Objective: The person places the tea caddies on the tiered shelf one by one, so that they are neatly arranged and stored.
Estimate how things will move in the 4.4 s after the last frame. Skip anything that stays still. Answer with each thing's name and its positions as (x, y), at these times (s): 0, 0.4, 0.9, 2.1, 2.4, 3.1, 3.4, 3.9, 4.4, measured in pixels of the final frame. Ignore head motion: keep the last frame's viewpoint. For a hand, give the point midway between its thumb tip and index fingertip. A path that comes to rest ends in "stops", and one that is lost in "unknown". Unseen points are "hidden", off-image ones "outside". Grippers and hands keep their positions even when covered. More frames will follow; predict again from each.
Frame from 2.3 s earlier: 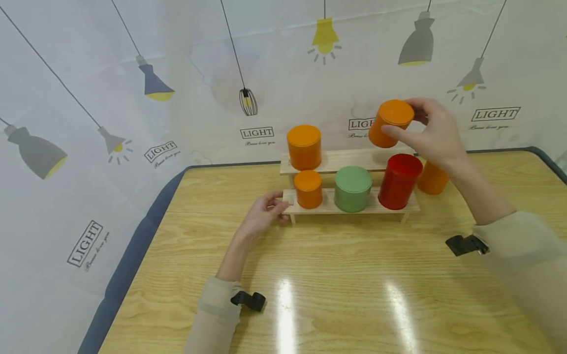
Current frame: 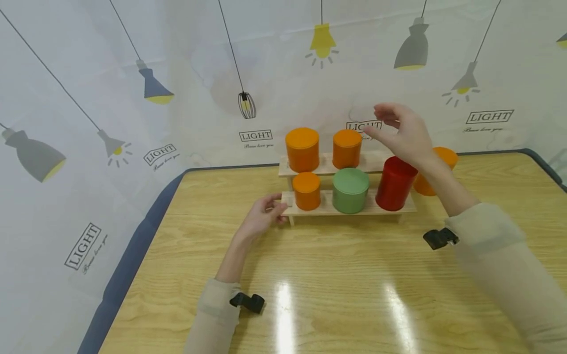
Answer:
tall orange tea caddy: (434, 171) (434, 171) (434, 171) (436, 167) (440, 148) (419, 130) (405, 131) (390, 136) (390, 135)
right hand: (366, 122) (398, 123) (428, 139) (434, 153) (439, 137) (419, 116) (404, 117) (389, 122) (387, 122)

